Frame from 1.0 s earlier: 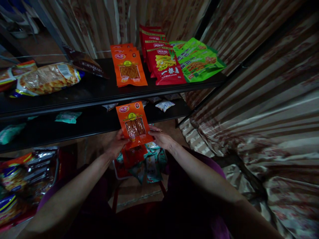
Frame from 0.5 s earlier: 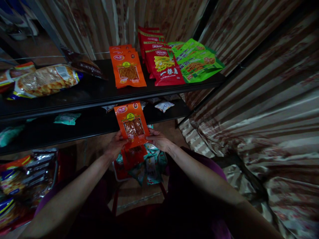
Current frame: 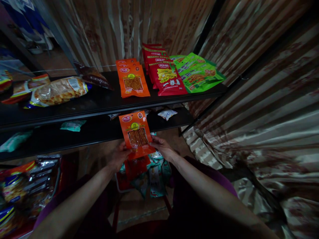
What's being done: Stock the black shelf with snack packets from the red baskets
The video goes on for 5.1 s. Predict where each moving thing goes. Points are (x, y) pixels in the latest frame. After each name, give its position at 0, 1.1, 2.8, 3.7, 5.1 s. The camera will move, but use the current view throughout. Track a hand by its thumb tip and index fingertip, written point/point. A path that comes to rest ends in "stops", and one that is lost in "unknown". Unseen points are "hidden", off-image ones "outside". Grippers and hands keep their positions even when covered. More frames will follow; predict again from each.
orange snack stick packet: (137, 135) (141, 134) (135, 149) (138, 143) (131, 140)
left hand: (136, 150)/(134, 142) (143, 156)/(144, 145) (121, 135)/(120, 135) (127, 141)/(127, 140) (128, 146)/(128, 141)
right hand: (149, 144)/(147, 138) (145, 152)/(140, 139) (145, 152)/(141, 148) (147, 147)/(143, 142) (140, 150)/(139, 137)

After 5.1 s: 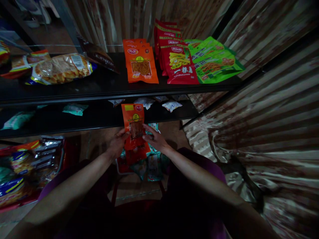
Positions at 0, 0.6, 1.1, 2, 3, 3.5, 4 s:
orange snack stick packet: (135, 127) (146, 127) (144, 131) (139, 133) (144, 48) (140, 62) (142, 67)
left hand: (131, 133)/(132, 128) (143, 141)/(144, 137) (135, 134)/(135, 135) (130, 133)/(130, 133) (132, 50)/(133, 52) (129, 65)/(129, 63) (132, 67)/(128, 63)
right hand: (143, 137)/(143, 125) (148, 134)/(146, 132) (148, 137)/(146, 133) (150, 141)/(146, 133) (159, 54)/(157, 60) (152, 65)/(153, 68) (153, 69)/(156, 63)

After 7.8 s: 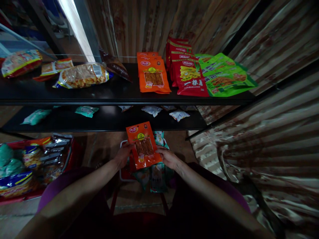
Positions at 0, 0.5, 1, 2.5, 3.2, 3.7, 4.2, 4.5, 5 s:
orange snack stick packet: (143, 145) (143, 140) (141, 139) (145, 131) (143, 132) (136, 132) (146, 146) (148, 145) (149, 141)
left hand: (136, 145)/(137, 144) (134, 139)/(135, 138) (134, 138)/(135, 137) (142, 148)/(141, 135) (142, 141)/(138, 132) (140, 139)/(141, 139) (144, 147)/(145, 143) (145, 147)/(146, 142) (139, 138)/(140, 138)
right hand: (155, 152)/(154, 147) (153, 149)/(152, 143) (153, 148)/(151, 143) (153, 148)/(152, 139) (151, 147)/(148, 138) (142, 158)/(137, 149) (159, 135)/(157, 133) (158, 137)/(158, 135) (158, 135)/(159, 131)

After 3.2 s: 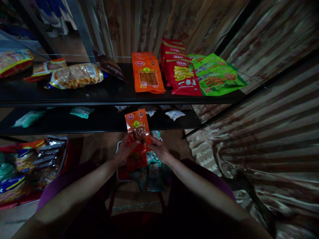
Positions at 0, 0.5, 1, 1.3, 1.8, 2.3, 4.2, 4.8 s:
orange snack stick packet: (139, 131) (132, 133) (141, 146) (143, 145) (144, 140) (141, 142) (144, 135) (143, 132)
left hand: (137, 141)/(133, 132) (136, 139)/(137, 139) (140, 147)/(141, 142) (140, 146)/(142, 142) (134, 138)/(136, 137) (132, 136)/(134, 134) (136, 143)/(136, 142) (137, 148)/(137, 143)
right hand: (147, 147)/(144, 138) (138, 158)/(133, 149) (154, 134)/(152, 132) (153, 136)/(154, 134) (154, 134)/(154, 131) (152, 136)/(152, 133) (149, 144)/(147, 140) (150, 149)/(147, 138)

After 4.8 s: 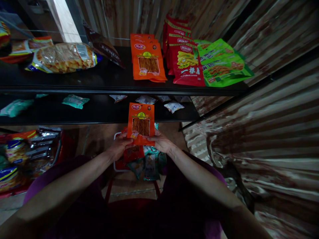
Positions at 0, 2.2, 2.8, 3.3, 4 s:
orange snack stick packet: (141, 124) (149, 60) (148, 65) (149, 66) (147, 62)
left hand: (135, 140)/(134, 135) (142, 64)/(139, 58) (139, 70)/(135, 60) (139, 70)/(138, 63) (151, 71)/(148, 67)
right hand: (147, 141)/(145, 130) (164, 65)/(161, 68) (163, 70)/(164, 67) (164, 72)/(163, 67) (156, 67)/(153, 63)

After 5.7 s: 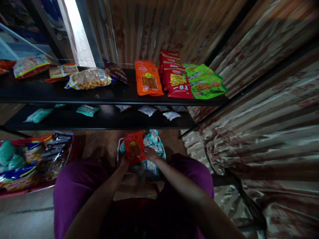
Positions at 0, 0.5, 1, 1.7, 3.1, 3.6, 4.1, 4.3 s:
orange snack stick packet: (134, 148) (134, 149) (141, 141) (145, 136) (141, 130) (140, 127) (142, 124) (142, 124)
right hand: (146, 153)/(143, 153) (149, 150)/(145, 146) (150, 135)/(150, 137) (151, 131)/(152, 129) (150, 133)/(150, 131) (149, 138)/(148, 132) stops

